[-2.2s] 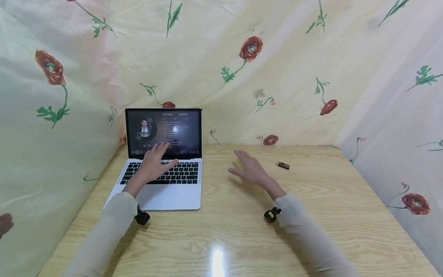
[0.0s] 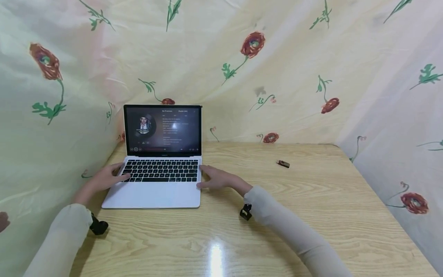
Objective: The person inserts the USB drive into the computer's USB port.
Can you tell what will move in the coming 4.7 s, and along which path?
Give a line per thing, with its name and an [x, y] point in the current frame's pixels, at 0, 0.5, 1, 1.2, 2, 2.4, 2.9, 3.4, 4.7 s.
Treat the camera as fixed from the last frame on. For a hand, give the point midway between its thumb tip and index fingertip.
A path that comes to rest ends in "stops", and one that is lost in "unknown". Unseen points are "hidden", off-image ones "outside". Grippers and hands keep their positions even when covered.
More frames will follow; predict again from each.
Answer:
open silver laptop: [163, 159] [163, 159] [163, 159] [163, 159] [165, 159] [168, 159] [169, 160] [172, 159] [180, 159]

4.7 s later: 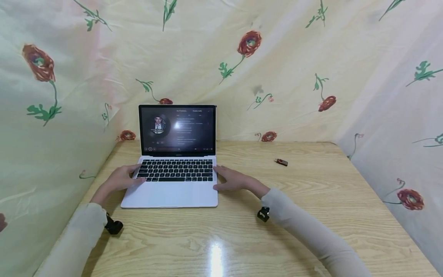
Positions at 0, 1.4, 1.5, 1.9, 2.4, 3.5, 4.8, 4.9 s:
open silver laptop: [178, 159] [188, 159] [189, 159] [190, 159] [192, 159] [195, 159] [199, 159] [199, 159]
left hand: [150, 172] [161, 171] [161, 172] [163, 171] [165, 171] [169, 172] [173, 172] [174, 172]

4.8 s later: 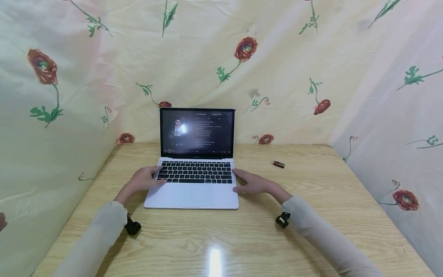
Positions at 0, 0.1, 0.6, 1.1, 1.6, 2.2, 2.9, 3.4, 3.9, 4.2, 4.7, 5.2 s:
open silver laptop: [197, 161] [197, 161] [199, 161] [204, 160] [209, 161] [214, 160] stops
left hand: [171, 174] [172, 173] [175, 174] [180, 174] [186, 174] [192, 175] stops

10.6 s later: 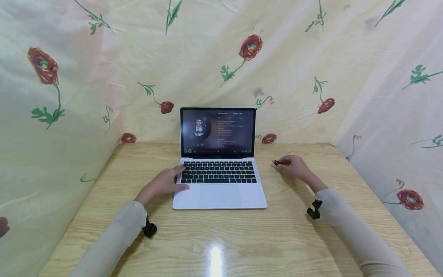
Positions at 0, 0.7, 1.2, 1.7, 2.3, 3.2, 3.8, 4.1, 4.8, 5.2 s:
small black and red USB drive: [279, 162] [279, 162] [274, 166] [269, 169] [267, 169] [265, 167] stops
right hand: [285, 165] [284, 164] [280, 169] [275, 171] [272, 171] [271, 170] stops

